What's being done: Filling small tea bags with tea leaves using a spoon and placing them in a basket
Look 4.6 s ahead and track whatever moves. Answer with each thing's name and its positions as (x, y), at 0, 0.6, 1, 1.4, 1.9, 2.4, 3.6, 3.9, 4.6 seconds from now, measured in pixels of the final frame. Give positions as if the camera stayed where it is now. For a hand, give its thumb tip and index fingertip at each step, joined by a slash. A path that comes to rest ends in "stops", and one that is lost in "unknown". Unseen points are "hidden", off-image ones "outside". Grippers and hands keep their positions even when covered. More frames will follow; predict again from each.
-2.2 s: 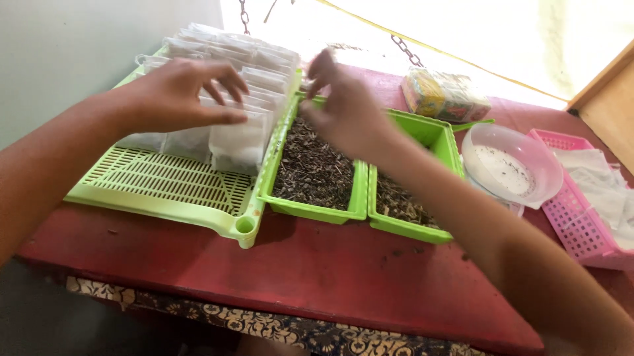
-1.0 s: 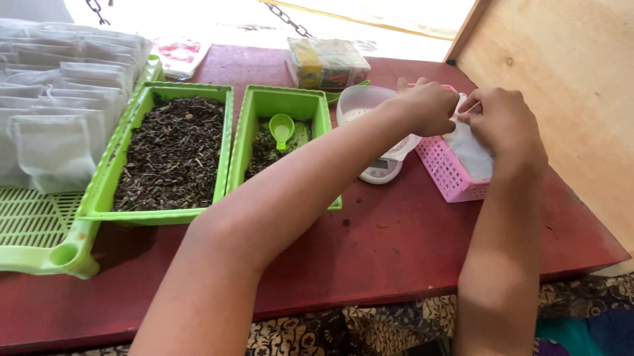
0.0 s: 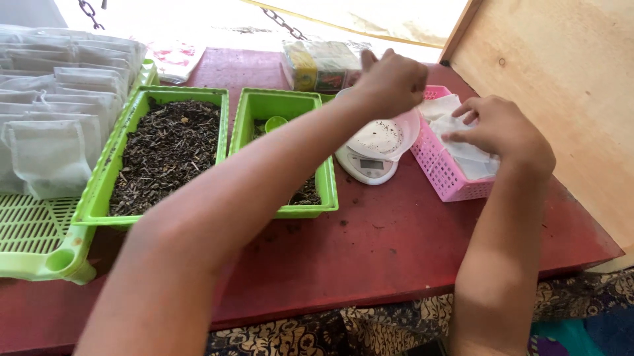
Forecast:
white drawstring tea bag: (466, 143) (426, 71) (276, 119) (256, 120) (256, 136) (260, 126) (257, 116) (266, 120) (265, 116)
left hand: (417, 93)/(417, 100) (329, 86)/(325, 85) (258, 120)/(255, 108) (246, 98)/(243, 101) (252, 109)/(256, 111) (265, 120)/(252, 117) (266, 150)/(256, 71) (259, 148)/(272, 87) (269, 150)/(270, 82)
right hand: (448, 141)/(452, 128) (441, 61)/(430, 60) (293, 107)/(288, 74) (303, 108)/(278, 100) (277, 124)/(273, 117) (278, 122)/(283, 110) (287, 122)/(283, 110) (284, 127)/(282, 119) (280, 130)/(281, 109)

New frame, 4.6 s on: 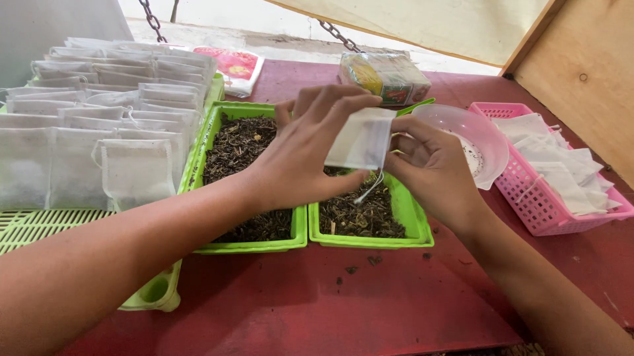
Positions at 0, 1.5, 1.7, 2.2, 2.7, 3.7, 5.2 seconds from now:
white drawstring tea bag: (361, 139) (356, 132) (355, 132) (352, 132) (351, 129) (349, 135) (349, 141)
green plastic spoon: hidden hidden hidden (386, 136) (384, 144) (370, 156) (372, 172)
left hand: (365, 177)/(377, 105) (348, 160)/(365, 98) (353, 157)/(365, 99) (349, 155)/(360, 104) (349, 154)/(356, 103) (340, 163)/(360, 101) (324, 168)/(358, 115)
right hand: (373, 155)/(374, 132) (377, 172)/(387, 176) (388, 151)/(401, 154) (389, 139)/(402, 140) (390, 154)/(398, 151) (392, 158)/(395, 157) (398, 146)/(387, 154)

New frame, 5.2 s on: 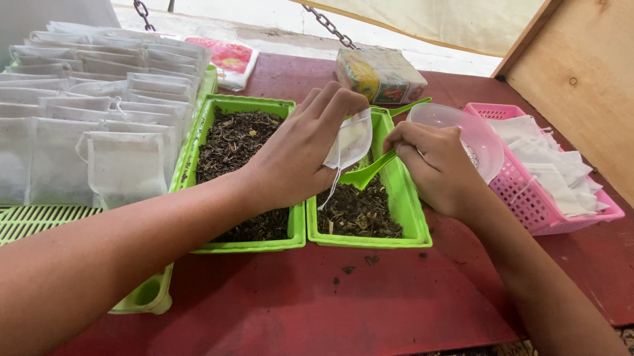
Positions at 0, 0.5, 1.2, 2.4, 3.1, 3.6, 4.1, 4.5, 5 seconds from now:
white drawstring tea bag: (351, 139) (341, 129) (340, 148) (334, 148) (330, 121) (337, 131) (357, 148) (376, 109) (383, 106)
green plastic spoon: (371, 171) (391, 154) (401, 142) (369, 140) (383, 100) (370, 150) (351, 169) stops
left hand: (324, 167)/(361, 113) (321, 156)/(350, 99) (343, 172)/(343, 133) (357, 167)/(342, 137) (338, 137)/(343, 112) (341, 108)/(350, 124) (366, 135)/(371, 125) (365, 142)/(365, 106) (359, 140)/(359, 129)
right hand: (398, 145)/(387, 153) (442, 123)/(425, 132) (462, 112)/(441, 123) (389, 136)/(392, 125) (423, 125)/(438, 148) (388, 148)/(399, 153) (382, 163)/(363, 140) (382, 143)/(381, 140) (381, 145)/(383, 128)

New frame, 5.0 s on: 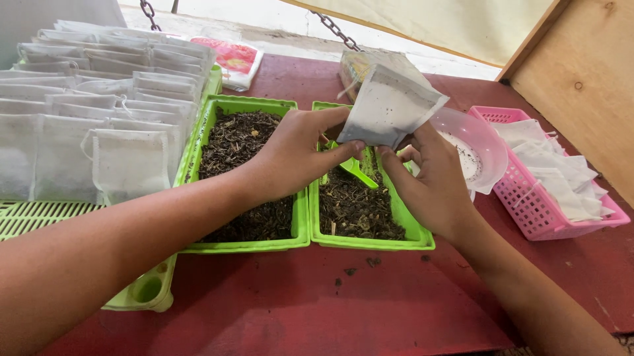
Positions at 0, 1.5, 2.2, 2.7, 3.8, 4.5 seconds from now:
white drawstring tea bag: (389, 109) (384, 127) (383, 127) (376, 135) (388, 139) (383, 112)
left hand: (364, 142)/(364, 132) (367, 140)/(357, 133) (367, 146)/(349, 136) (359, 141)/(353, 124) (361, 149)/(365, 137) (356, 146)/(361, 128)
right hand: (386, 149)/(388, 131) (389, 138)/(384, 125) (389, 136)/(389, 116) (390, 134)/(381, 126) (390, 140)/(380, 131) (393, 142)/(388, 134)

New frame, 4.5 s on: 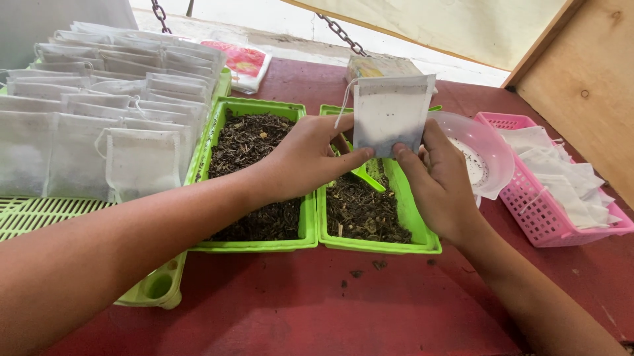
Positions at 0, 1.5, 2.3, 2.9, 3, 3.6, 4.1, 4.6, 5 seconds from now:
white drawstring tea bag: (391, 116) (386, 125) (368, 148) (371, 150) (371, 158) (379, 150) (385, 129) (392, 143) (396, 145)
left hand: (365, 149)/(369, 131) (374, 152)/(373, 152) (369, 139)/(364, 146) (367, 149)/(365, 154) (368, 157)/(365, 161) (371, 157)/(373, 151) (370, 143)/(369, 136) (362, 147)/(372, 134) (363, 149)/(379, 124)
right hand: (401, 146)/(397, 138) (391, 151)/(386, 138) (383, 152)/(386, 154) (391, 151)/(390, 148) (401, 143)/(395, 145) (392, 145)/(400, 133) (377, 153)/(387, 142) (386, 148)/(402, 155) (386, 142)/(399, 164)

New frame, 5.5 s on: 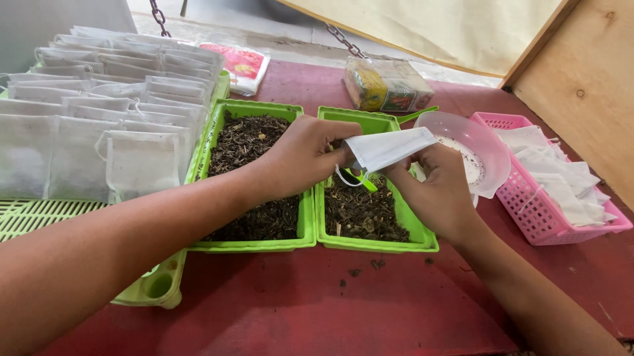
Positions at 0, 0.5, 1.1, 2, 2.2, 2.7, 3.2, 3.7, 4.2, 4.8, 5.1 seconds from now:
white drawstring tea bag: (389, 149) (405, 141) (392, 149) (382, 144) (390, 147) (475, 133) (464, 139) stops
left hand: (357, 149)/(376, 130) (370, 127)/(363, 129) (376, 159)/(391, 136) (371, 154)/(375, 136) (375, 149)/(386, 138) (447, 125)/(467, 128) (455, 128)/(456, 126) (472, 115)/(458, 109) (470, 105)/(449, 114) (467, 112)/(448, 115) (464, 115)/(446, 113)
right hand: (381, 154)/(388, 170) (410, 141)/(410, 131) (397, 148)/(403, 150) (383, 148)/(386, 136) (396, 144)/(402, 141) (498, 135)/(488, 128) (485, 146)/(492, 117) (497, 141)/(505, 104) (502, 136)/(505, 133) (489, 142)/(503, 132) (488, 141)/(503, 132)

